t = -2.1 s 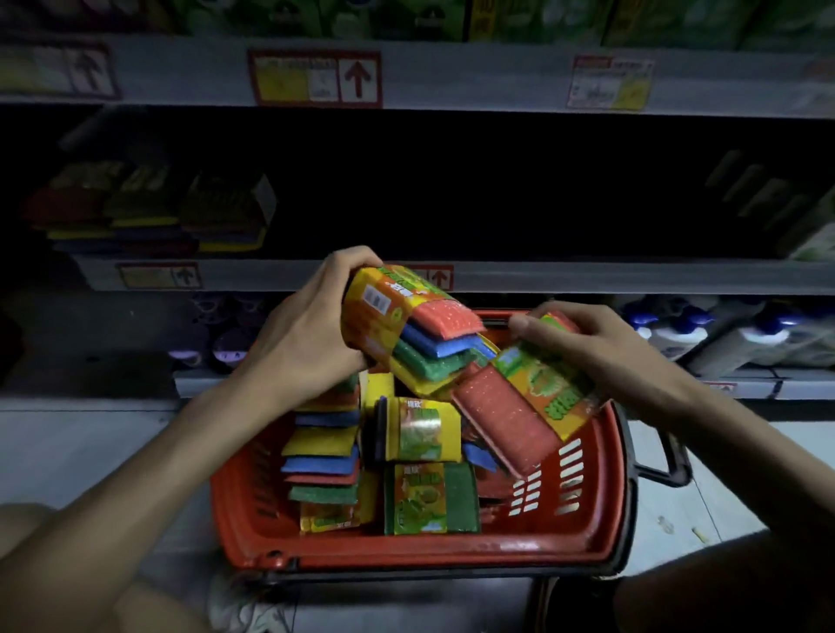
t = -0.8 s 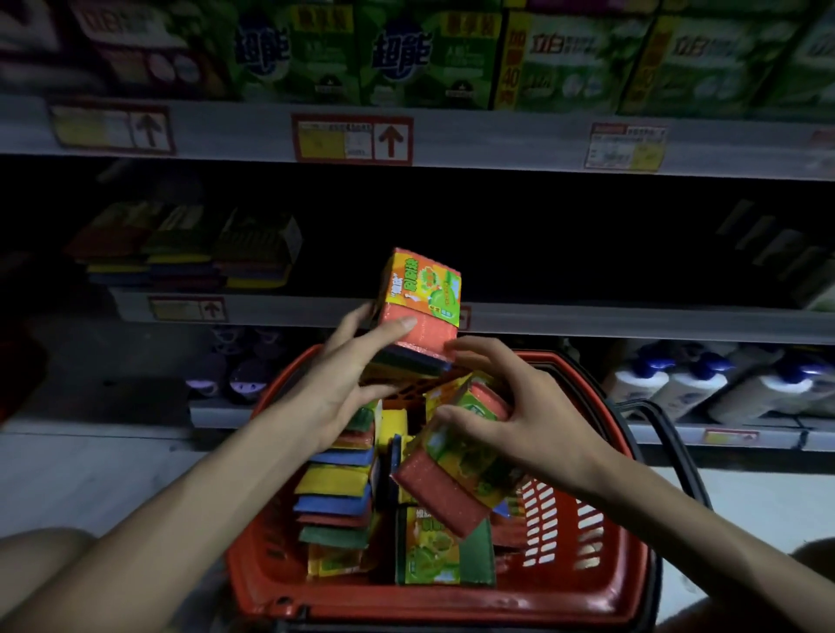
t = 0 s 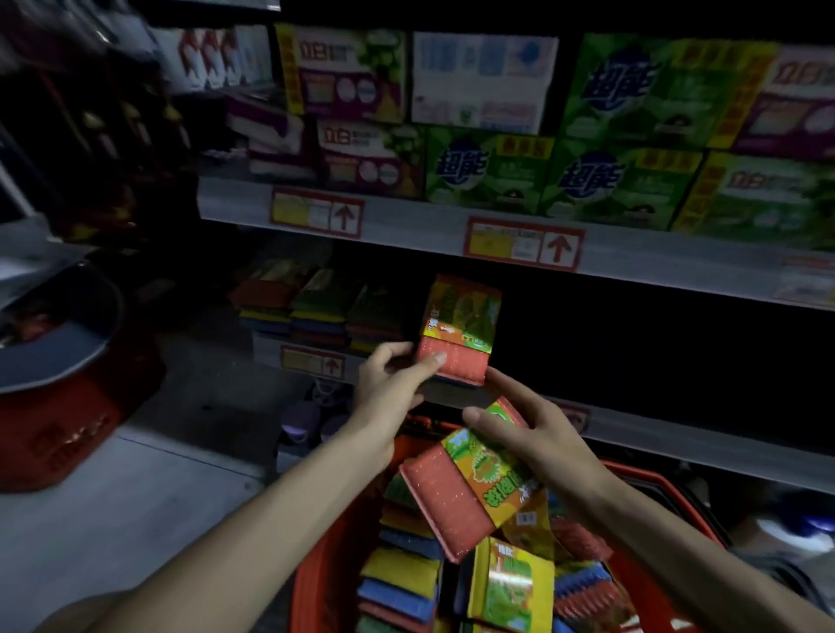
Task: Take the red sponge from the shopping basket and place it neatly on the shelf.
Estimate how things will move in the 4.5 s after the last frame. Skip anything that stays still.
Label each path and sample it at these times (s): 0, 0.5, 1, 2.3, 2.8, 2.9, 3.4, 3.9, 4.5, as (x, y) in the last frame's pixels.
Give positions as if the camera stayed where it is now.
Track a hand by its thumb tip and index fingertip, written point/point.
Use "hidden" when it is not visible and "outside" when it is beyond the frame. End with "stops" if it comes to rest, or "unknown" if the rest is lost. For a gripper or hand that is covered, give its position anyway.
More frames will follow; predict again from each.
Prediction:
red-topped sponge pack: (458, 332) (452, 323) (443, 323) stops
red-topped sponge pack: (472, 478) (459, 449) (454, 429) (485, 452) (567, 444) (569, 440) (562, 386) (532, 338) (517, 334)
left hand: (442, 351)/(424, 347) (425, 347)/(424, 349) (415, 365)/(409, 360) (422, 380)/(435, 375) (552, 439)/(531, 419) (551, 424)/(538, 411) (548, 390)/(530, 392) (517, 360)/(500, 367) (489, 351)/(480, 361)
right hand: (470, 413)/(484, 363) (451, 383)/(482, 339) (445, 371)/(468, 348) (474, 392)/(492, 344) (598, 381)/(583, 390) (613, 383)/(595, 385) (603, 426)/(610, 415) (567, 377)/(565, 366) (535, 376)/(542, 364)

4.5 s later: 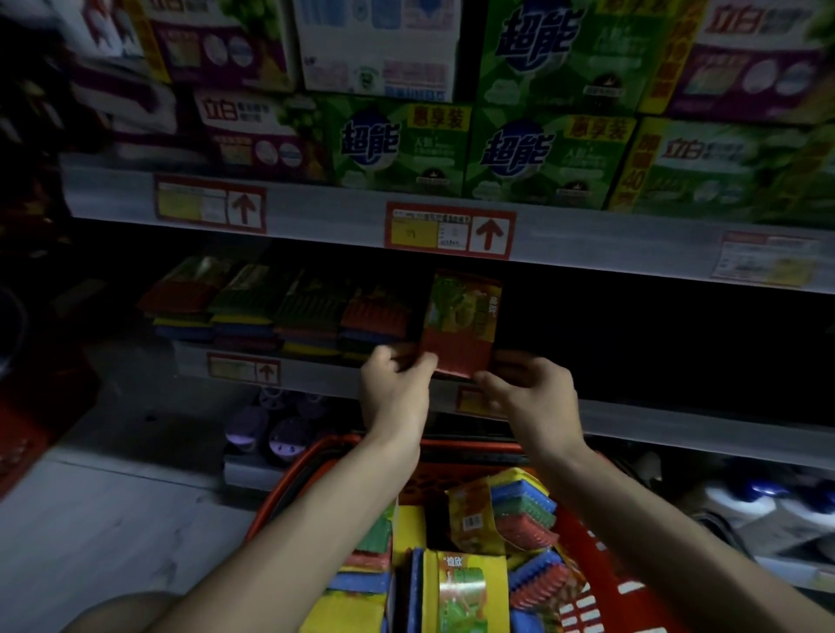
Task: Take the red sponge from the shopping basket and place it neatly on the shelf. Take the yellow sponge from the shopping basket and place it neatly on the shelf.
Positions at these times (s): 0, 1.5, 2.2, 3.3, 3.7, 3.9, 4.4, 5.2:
red-topped sponge pack: (461, 325) (451, 328) (450, 326) (444, 332) stops
left hand: (430, 347)/(420, 358) (370, 355)/(368, 358) (366, 355)/(368, 358) (384, 366)/(388, 368) (395, 445)/(410, 451) (383, 501)/(392, 495) (322, 613)/(317, 524) (434, 567)/(421, 495)
right hand: (480, 369)/(488, 355) (449, 379)/(444, 385) (446, 367)/(448, 378) (433, 375)/(431, 384) (489, 470)/(490, 474) (500, 543)/(508, 539) outside/(549, 583) outside/(652, 593)

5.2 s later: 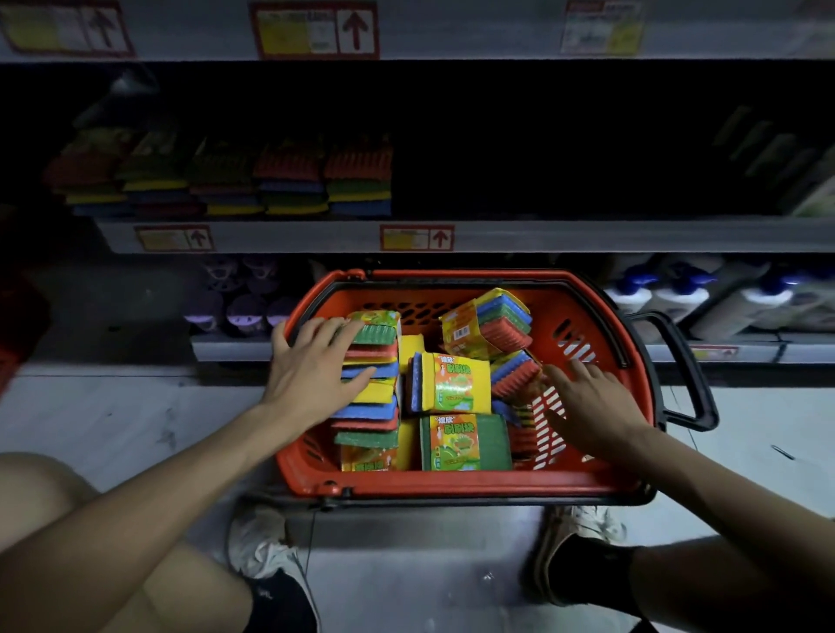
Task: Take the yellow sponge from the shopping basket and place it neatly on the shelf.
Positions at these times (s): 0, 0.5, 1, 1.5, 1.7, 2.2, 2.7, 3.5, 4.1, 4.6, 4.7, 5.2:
yellow-topped sponge pack: (451, 384) (451, 384) (457, 391) (452, 331) (431, 314) (426, 292) (449, 269) (451, 170) (455, 178) (449, 146) (443, 143) (437, 148)
yellow-topped sponge pack: (485, 325) (479, 322) (477, 333) (506, 285) (488, 283) (504, 281) (537, 254) (566, 274) (532, 314) (493, 288) (483, 287) (481, 282)
left hand: (372, 365)/(357, 319) (464, 372)/(449, 317) (447, 411)/(449, 336) (444, 367)/(445, 290) (444, 338)/(433, 267) (437, 290)/(416, 270) (475, 278)/(456, 260) (434, 155)/(433, 178) (448, 163)/(434, 195) (434, 174)/(416, 180) (426, 171)/(410, 183) (409, 185)/(414, 201)
right hand: (542, 412)/(545, 361) (473, 346)/(495, 279) (471, 357)/(496, 309) (502, 328)/(533, 257) (489, 308)/(515, 287) (505, 264)/(510, 246) (560, 212)/(552, 201) (554, 190)/(556, 197) (503, 226)/(501, 181) (472, 204)/(486, 166) (460, 201)/(478, 166) (445, 206)/(461, 168)

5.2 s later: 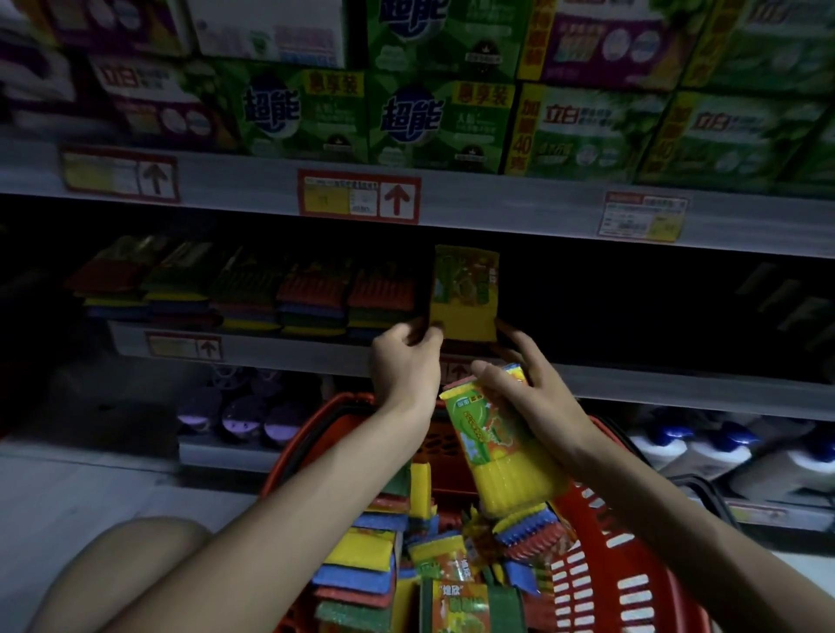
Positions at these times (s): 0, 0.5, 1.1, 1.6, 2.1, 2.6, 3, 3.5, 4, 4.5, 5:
yellow-topped sponge pack: (465, 294) (453, 299) (452, 300) (452, 300) (448, 301) stops
yellow-topped sponge pack: (504, 441) (505, 418) (527, 444) (507, 425) (503, 428) (504, 428) (540, 421) (552, 403) (525, 353) (553, 316) (528, 310)
left hand: (432, 326)/(437, 341) (432, 334)/(427, 333) (433, 338)/(437, 336) (425, 333)/(419, 337) (416, 335)/(410, 340) (417, 333)/(412, 337) (458, 363)/(471, 371) (562, 401)/(512, 373) (515, 365)/(488, 351) (531, 340)/(511, 323) (518, 354)/(496, 325)
right hand: (471, 364)/(489, 318) (480, 341)/(495, 317) (487, 363)/(475, 361) (481, 349)/(483, 341) (475, 351)/(479, 337) (478, 350)/(484, 336) (531, 341)/(521, 354) (556, 330)/(544, 350) (589, 325)/(586, 334) (562, 349)/(580, 330) (551, 342)/(562, 316)

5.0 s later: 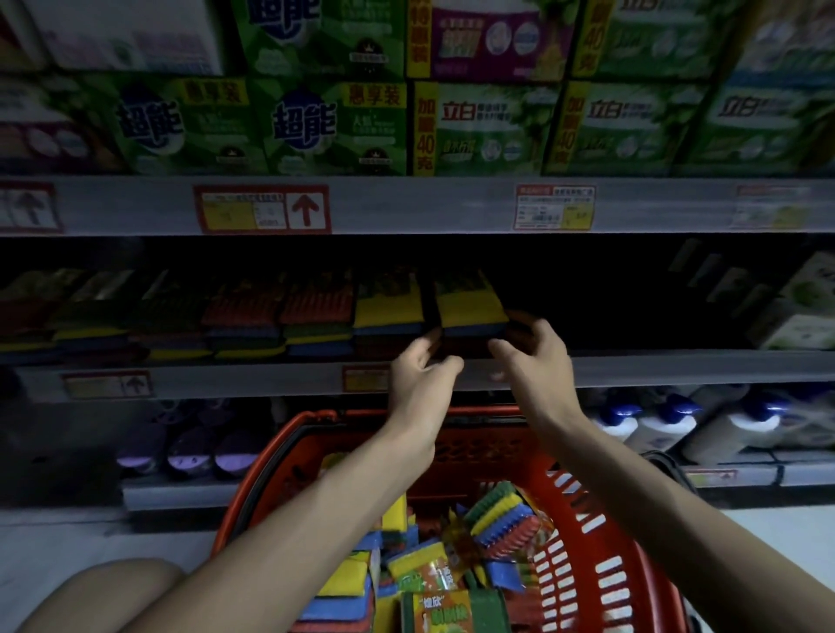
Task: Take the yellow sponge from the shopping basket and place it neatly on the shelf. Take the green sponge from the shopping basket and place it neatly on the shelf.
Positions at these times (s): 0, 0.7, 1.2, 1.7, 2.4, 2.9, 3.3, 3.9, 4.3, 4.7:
red shopping basket: (450, 540) (450, 540) (450, 540) (450, 540) (450, 540) (450, 540) (450, 540) (457, 550) (510, 555) (524, 554)
left hand: (459, 354)/(438, 327) (391, 352)/(394, 351) (381, 344)/(385, 354) (380, 340)/(374, 350) (388, 349)/(388, 353) (398, 419)/(405, 426) (338, 524)/(344, 496) (348, 597)/(325, 490) (417, 590)/(393, 483) (458, 589)/(427, 475)
right hand: (490, 339)/(499, 311) (484, 347)/(476, 352) (475, 339)/(469, 348) (471, 344)/(459, 345) (465, 353)/(458, 359) (456, 428)/(459, 438) (492, 558)/(499, 513) (551, 581)/(548, 488) (620, 583)/(606, 496) (649, 598)/(636, 509)

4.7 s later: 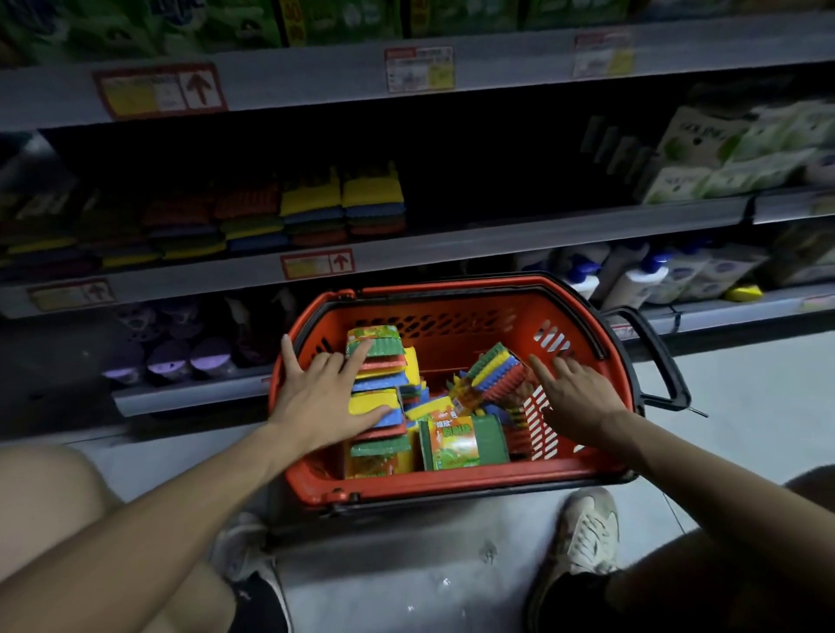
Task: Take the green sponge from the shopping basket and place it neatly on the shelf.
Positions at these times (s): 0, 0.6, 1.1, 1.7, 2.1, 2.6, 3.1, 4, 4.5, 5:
green-topped sponge pack: (376, 352) (376, 352) (376, 352) (376, 352) (435, 348) (430, 344) (434, 330) (456, 376) (458, 387) (443, 306)
green-topped sponge pack: (493, 376) (493, 376) (493, 376) (493, 376) (524, 384) (551, 364) (541, 336) (513, 329) (507, 337) (510, 269)
red shopping basket: (454, 392) (456, 392) (473, 388) (531, 385) stops
left hand: (389, 403)/(363, 333) (393, 415)/(367, 341) (413, 409)/(381, 331) (443, 383)/(430, 328) (458, 380)/(457, 322) (454, 371)/(464, 317) (451, 354)/(477, 311) (477, 327)/(467, 296) (476, 352)/(461, 339) (473, 271)/(441, 270)
right hand: (543, 401)/(535, 342) (544, 416)/(539, 365) (550, 411)/(547, 345) (556, 404)/(569, 338) (559, 390)/(523, 340) (549, 391)/(554, 344) (550, 334)/(573, 299) (543, 298)/(544, 289) (523, 305)/(505, 328) (522, 272)/(505, 266)

